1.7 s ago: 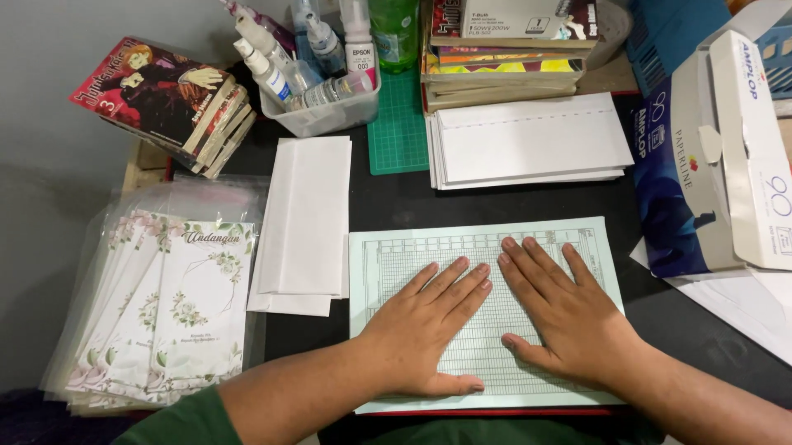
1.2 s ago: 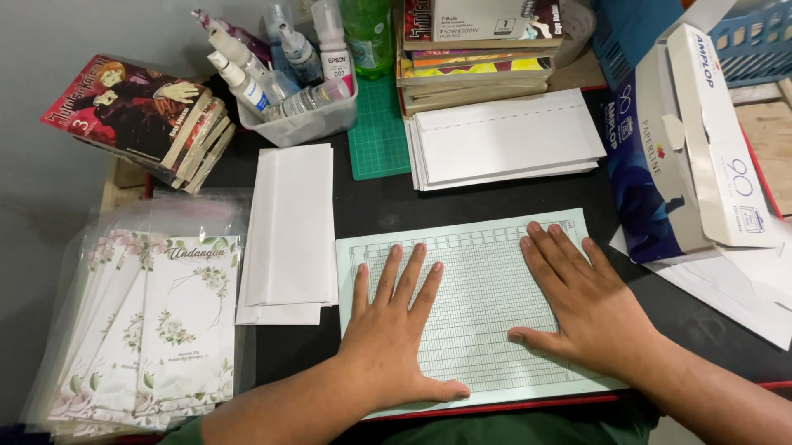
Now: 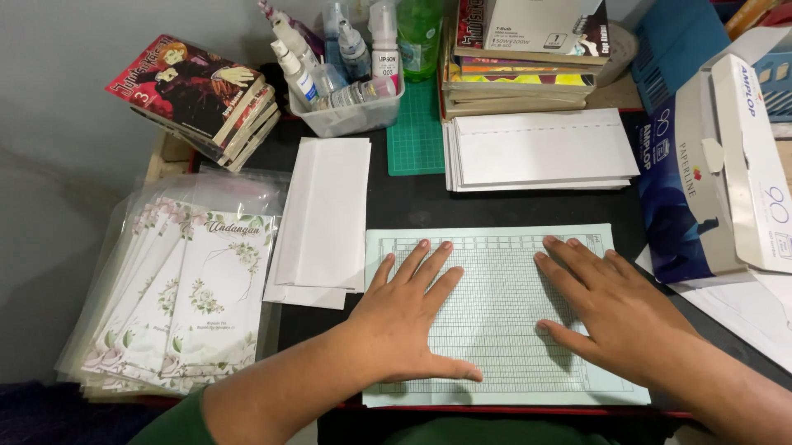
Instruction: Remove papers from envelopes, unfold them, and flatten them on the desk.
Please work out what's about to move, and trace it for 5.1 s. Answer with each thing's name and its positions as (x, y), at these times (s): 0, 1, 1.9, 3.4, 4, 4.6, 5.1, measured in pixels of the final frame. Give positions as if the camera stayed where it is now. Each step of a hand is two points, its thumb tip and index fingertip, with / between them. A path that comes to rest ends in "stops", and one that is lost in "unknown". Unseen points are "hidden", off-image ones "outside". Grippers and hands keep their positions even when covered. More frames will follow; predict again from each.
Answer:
white envelope: (543, 147) (554, 152) (506, 202) (502, 152) (494, 182) (325, 214) (331, 212)
creased pale green form sheet: hidden hidden hidden (533, 209) (536, 226) (556, 197) (522, 199)
left hand: (479, 380)/(458, 268) (478, 250)/(474, 217) (462, 224)/(445, 185) (492, 252)/(477, 241) (455, 217)/(435, 195) (295, 207)/(283, 194) (472, 263)/(429, 159)
right hand: (542, 327)/(539, 257) (557, 195)/(547, 181) (549, 244)/(545, 219) (539, 241)/(539, 215) (542, 216)/(541, 208) (577, 196)/(566, 179) (546, 220)/(541, 212)

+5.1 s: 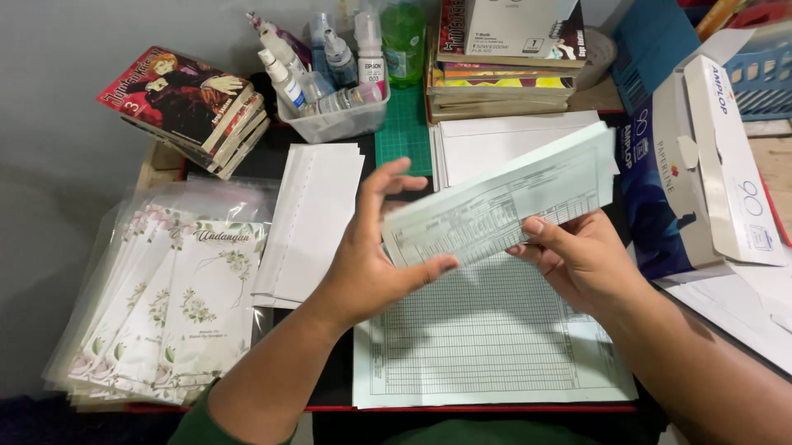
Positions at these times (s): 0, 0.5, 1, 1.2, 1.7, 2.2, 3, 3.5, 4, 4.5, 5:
creased pale green form sheet: (501, 204) (479, 198) (475, 217) (455, 210) (445, 237) (438, 254) (492, 211) (489, 323) (485, 321) stops
left hand: (451, 267)/(407, 167) (417, 211)/(396, 192) (418, 232)/(389, 172) (412, 226)/(385, 156) (436, 284)/(455, 215) (409, 252)/(422, 233) (375, 199)/(369, 159) (358, 303)/(325, 238) (371, 306)/(338, 256) (374, 309)/(351, 274) (384, 322)/(372, 289)
right hand: (527, 224)/(523, 216) (588, 215)/(559, 160) (588, 257)/(519, 248) (515, 275)/(501, 245) (530, 264)/(530, 263) (482, 286)/(485, 273) (649, 179)/(635, 188) (637, 266)/(638, 291) (590, 289)/(601, 295) (598, 286)/(618, 257) (587, 300)/(589, 270)

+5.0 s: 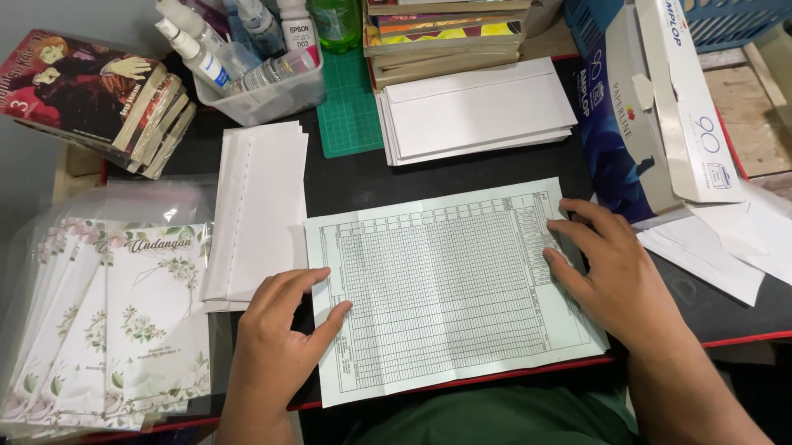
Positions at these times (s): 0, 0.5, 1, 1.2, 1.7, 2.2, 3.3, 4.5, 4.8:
white envelope: (479, 108) (479, 108) (479, 108) (479, 108) (479, 108) (479, 108) (479, 108) (483, 114) (493, 146)
left hand: (346, 307)/(327, 275) (347, 308)/(331, 276) (355, 307)/(336, 271) (446, 361)/(428, 273) (426, 354)/(391, 264) (487, 327)/(467, 232) (429, 366)/(412, 216) (404, 213)/(373, 216) (368, 182)/(355, 178)
right hand: (551, 255)/(552, 225) (553, 251)/(548, 220) (533, 275)/(532, 226) (489, 316)/(477, 247) (481, 321)/(485, 241) (482, 319)/(486, 241) (465, 301)/(464, 215) (500, 159)/(489, 148) (515, 150)/(494, 142)

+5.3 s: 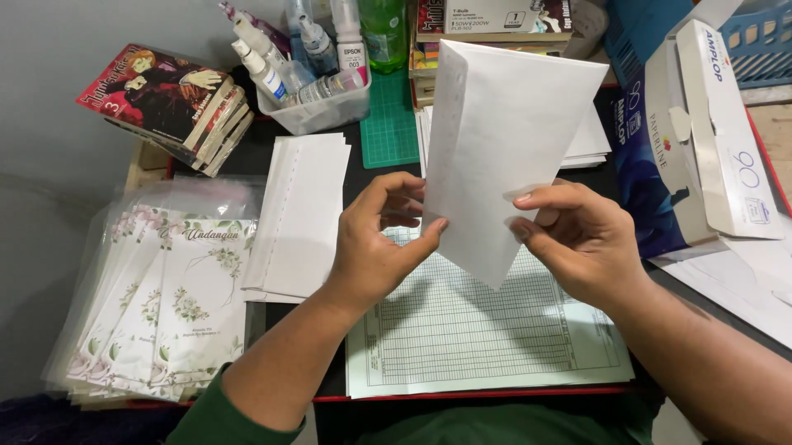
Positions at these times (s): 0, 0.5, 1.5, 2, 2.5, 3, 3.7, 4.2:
white envelope: (505, 155) (503, 151) (501, 164) (454, 164) (326, 191) (312, 214) (276, 215) (276, 215)
creased pale green form sheet: hidden hidden (463, 177) (510, 192) (550, 155) (548, 138) (531, 177) (470, 186)
left hand: (445, 226)/(423, 186) (407, 213)/(434, 184) (443, 239)/(435, 223) (408, 203)/(412, 194) (292, 180)/(286, 174) (343, 209)/(318, 191) (432, 285)/(433, 191) (395, 206)/(386, 180)
right hand: (517, 228)/(521, 206) (525, 209)/(520, 182) (552, 220)/(504, 191) (524, 203)/(523, 207) (562, 174)/(564, 171) (559, 171)/(565, 160) (521, 214)/(513, 221) (596, 170)/(601, 131)

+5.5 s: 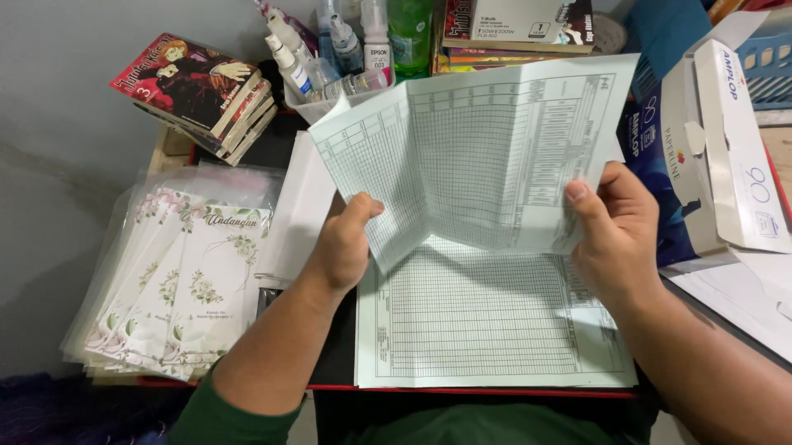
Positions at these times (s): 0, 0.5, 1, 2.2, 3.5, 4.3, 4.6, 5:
creased pale green form sheet: (470, 167) (493, 172) (517, 158) (492, 304) stops
left hand: (378, 200)/(378, 218) (361, 174)/(370, 162) (322, 168)/(314, 182) (405, 305)/(391, 274) (486, 343)/(480, 264) (452, 331)/(387, 246) (467, 272)/(433, 215) (451, 252)/(428, 227)
right hand: (578, 186)/(576, 190) (621, 160)/(624, 173) (769, 150)/(747, 187) (587, 304)/(592, 257) (512, 323)/(525, 234) (513, 321)/(527, 235) (514, 320)/(526, 235) (526, 299)/(535, 232)

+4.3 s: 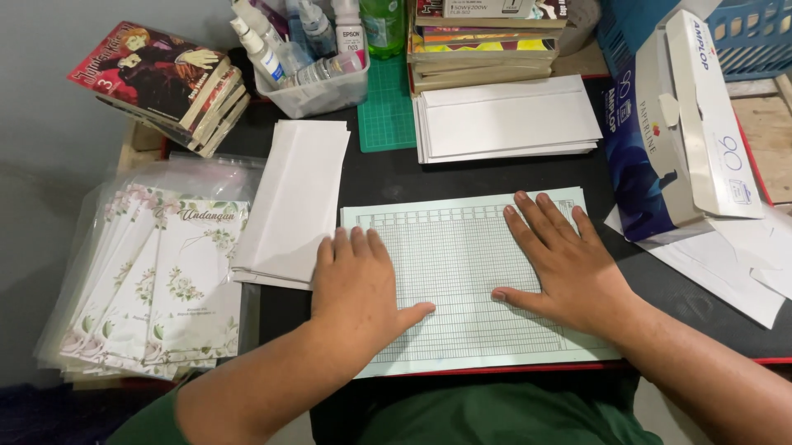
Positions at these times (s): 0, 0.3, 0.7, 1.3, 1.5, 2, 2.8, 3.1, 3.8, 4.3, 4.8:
creased pale green form sheet: (473, 281) (473, 281) (473, 281) (475, 286) (476, 286) (475, 286) (474, 263) (471, 240) (508, 171) (473, 256) (472, 267)
stack of pale green forms: hidden hidden hidden hidden hidden hidden (473, 268) (471, 243) (508, 169) (473, 256) (472, 268)
left hand: (437, 310)/(368, 230) (449, 251)/(413, 196) (432, 232)/(408, 208) (432, 237)/(402, 207) (434, 237)/(407, 206) (432, 240)/(405, 199) (375, 227)/(372, 221) (361, 197)/(341, 161) (387, 200)/(377, 178) (379, 245)/(355, 161) (390, 237)/(353, 177)
right hand: (496, 297)/(506, 210) (497, 296)/(506, 211) (508, 274)/(514, 208) (511, 272)/(520, 205) (510, 272)/(518, 207) (511, 272)/(518, 207) (562, 240)/(659, 147) (579, 236)/(583, 207) (618, 209)/(663, 173) (566, 245)/(604, 159) (555, 272)/(593, 192)

